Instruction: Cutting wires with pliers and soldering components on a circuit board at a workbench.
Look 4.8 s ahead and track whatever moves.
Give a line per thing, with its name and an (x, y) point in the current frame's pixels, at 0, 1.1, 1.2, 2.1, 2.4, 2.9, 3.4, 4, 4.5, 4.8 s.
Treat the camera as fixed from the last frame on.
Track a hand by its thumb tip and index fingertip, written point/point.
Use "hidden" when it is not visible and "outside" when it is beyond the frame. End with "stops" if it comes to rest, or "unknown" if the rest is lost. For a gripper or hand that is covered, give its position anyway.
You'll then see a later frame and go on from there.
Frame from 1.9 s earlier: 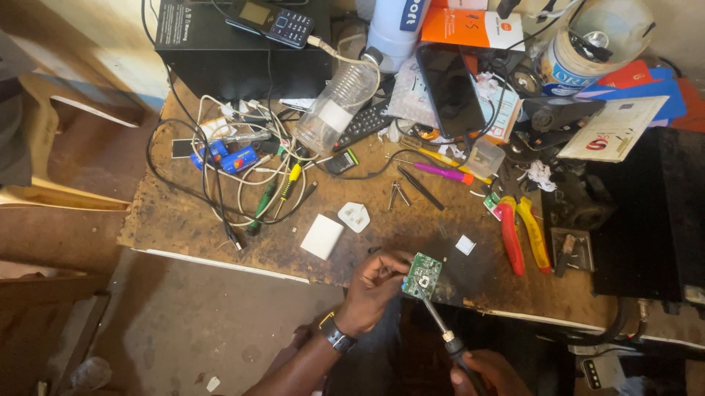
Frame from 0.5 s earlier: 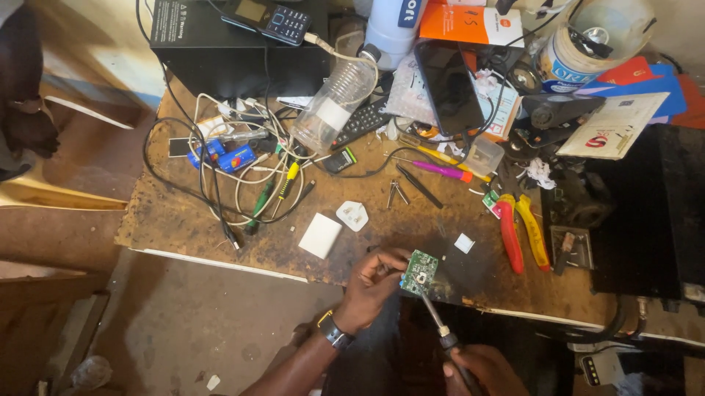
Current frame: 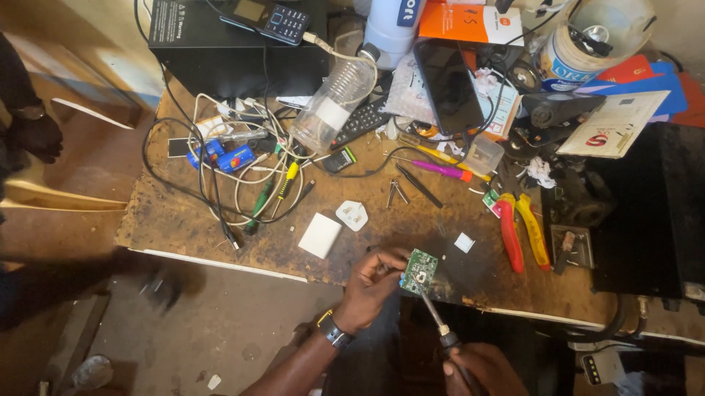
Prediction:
right hand: (447, 371)/(450, 353) (449, 371)/(456, 354) (452, 382)/(456, 354) (449, 372)/(457, 355) (450, 370)/(455, 356) (449, 382)/(454, 355) (443, 373)/(439, 356) (442, 366)/(437, 356) (449, 382)/(448, 350) (448, 386)/(451, 353)

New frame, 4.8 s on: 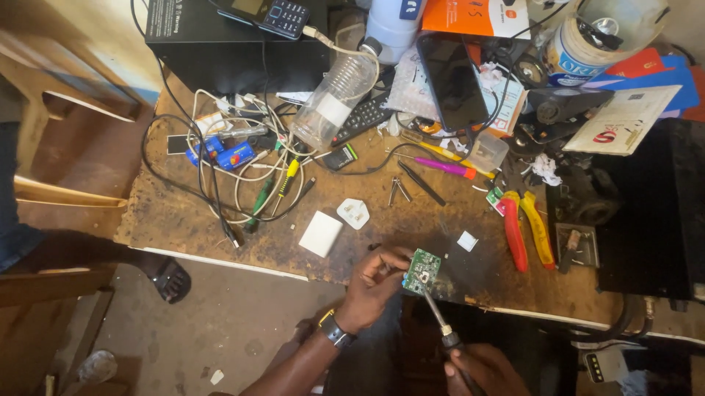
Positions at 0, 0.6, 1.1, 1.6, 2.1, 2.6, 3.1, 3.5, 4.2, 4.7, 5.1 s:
right hand: (450, 385)/(453, 353) (448, 366)/(447, 356) (447, 367)/(448, 354) (456, 384)/(456, 355) (459, 369)/(464, 350) (460, 372)/(468, 350) (461, 378)/(471, 351) (461, 373)/(458, 359) (462, 373)/(462, 352) (462, 376)/(465, 351) (466, 379)/(473, 350)

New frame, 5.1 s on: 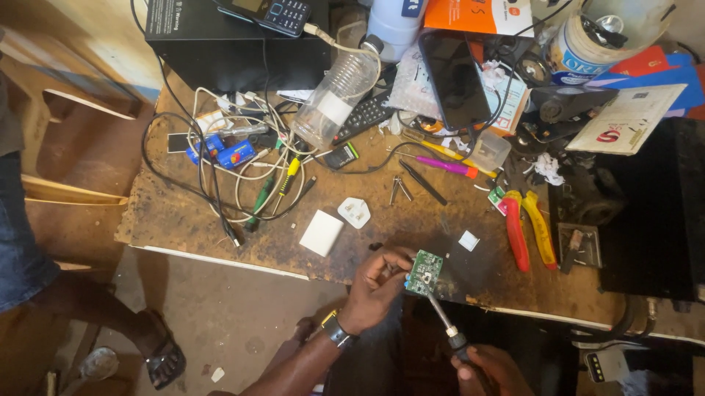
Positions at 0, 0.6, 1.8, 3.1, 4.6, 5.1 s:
right hand: (466, 379)/(473, 350) (462, 374)/(470, 350) (460, 349)/(462, 373) (450, 363)/(450, 351) (448, 365)/(450, 350) (453, 370)/(455, 355)

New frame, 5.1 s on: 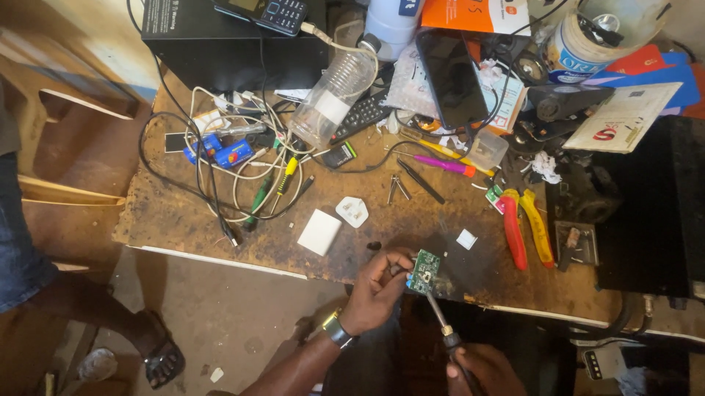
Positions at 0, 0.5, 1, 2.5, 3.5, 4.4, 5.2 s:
black-handled soldering iron: (448, 332) (446, 331) (449, 333) (451, 326) (458, 333) (496, 323) (450, 334)
right hand: (452, 368)/(453, 353) (445, 361)/(445, 352) (456, 358)/(453, 360) (446, 362)/(456, 351) (460, 373)/(468, 358) (503, 368)/(515, 344) (459, 380)/(472, 349)

